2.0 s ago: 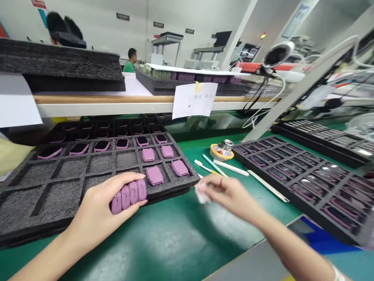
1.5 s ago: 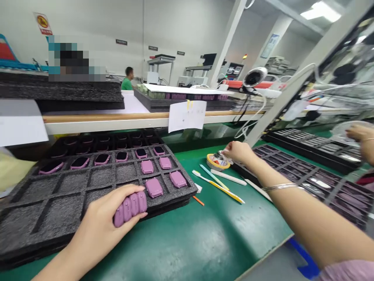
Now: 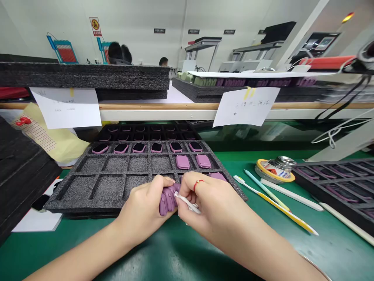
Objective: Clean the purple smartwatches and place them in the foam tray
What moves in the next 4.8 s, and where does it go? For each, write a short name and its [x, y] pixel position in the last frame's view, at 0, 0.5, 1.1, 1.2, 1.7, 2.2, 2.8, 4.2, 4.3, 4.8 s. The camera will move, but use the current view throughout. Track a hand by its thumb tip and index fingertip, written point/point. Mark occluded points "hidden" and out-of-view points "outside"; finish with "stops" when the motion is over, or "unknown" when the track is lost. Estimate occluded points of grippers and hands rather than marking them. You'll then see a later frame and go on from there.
stack of purple smartwatches: [169, 200] [171, 198] [169, 198] [169, 197] [165, 194] [165, 193] [169, 198] stops
white cleaning cloth: [187, 204] [198, 194] [222, 220] [205, 231] stops
orange stick tool: [243, 211] [243, 211] [243, 211] [243, 211] [245, 199] [339, 160] [295, 214] [209, 229] [209, 234] [214, 227]
left hand: [173, 201]/[173, 188] [176, 202]/[173, 187] [179, 205]/[172, 186] [178, 203]/[170, 186] [180, 199]/[167, 185] [181, 198]/[166, 183] [175, 199]/[170, 186] [172, 201]/[170, 186] [174, 203]/[171, 187] [171, 201]/[171, 186]
right hand: [187, 197]/[191, 206] [192, 180]/[197, 192] [210, 201]/[216, 208] [218, 196]/[217, 195] [241, 199]/[236, 202] [309, 159]/[309, 159] [255, 189]/[261, 197] [196, 218]/[209, 243] [197, 219]/[210, 243] [198, 216]/[211, 237]

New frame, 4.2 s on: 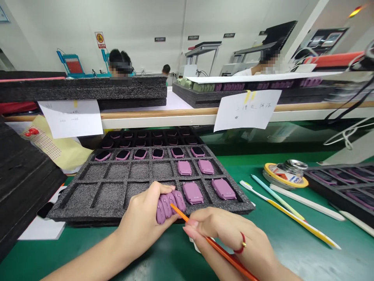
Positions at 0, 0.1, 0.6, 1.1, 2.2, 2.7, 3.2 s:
orange stick tool: [212, 242] [212, 248] [217, 240] [241, 227] [245, 233] stops
yellow and white toothbrush: [289, 214] [289, 214] [289, 214] [289, 214] [234, 205] [205, 191] [206, 189]
left hand: [173, 210]/[171, 195] [175, 212]/[171, 195] [172, 210]/[172, 195] [177, 211]/[172, 195] [179, 215]/[179, 197] [181, 217]/[176, 184] [181, 215]/[179, 179]
right hand: [197, 230]/[210, 258] [197, 232]/[212, 259] [198, 228]/[212, 251] [226, 211]/[233, 225] [232, 180]/[244, 204] [200, 165]/[210, 184] [197, 164]/[205, 182]

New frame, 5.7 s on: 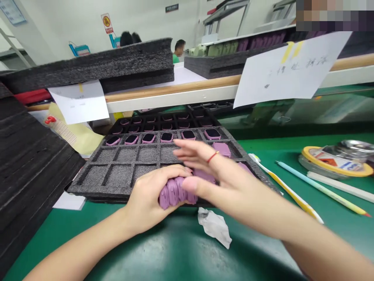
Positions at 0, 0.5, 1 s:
left hand: [192, 197]/[190, 176] [200, 221]/[165, 138] [193, 211]/[180, 155]
right hand: [180, 175]/[175, 141] [156, 207]/[173, 132] [158, 209]/[167, 137]

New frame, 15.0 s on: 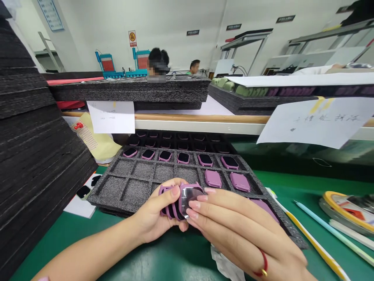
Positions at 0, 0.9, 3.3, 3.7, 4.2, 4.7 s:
clear protective film: [192, 200] hidden [193, 195] [181, 173] [190, 181] [201, 190]
left hand: [180, 186]/[186, 190] [189, 190]/[181, 181] [185, 181]/[184, 199] [180, 175]/[194, 191] [182, 174]/[200, 196] [184, 175]/[198, 192]
right hand: [197, 226]/[185, 217] [195, 208]/[192, 179] [195, 206]/[207, 206] [182, 226]/[191, 182] [181, 220]/[184, 184] [217, 213]/[204, 207]

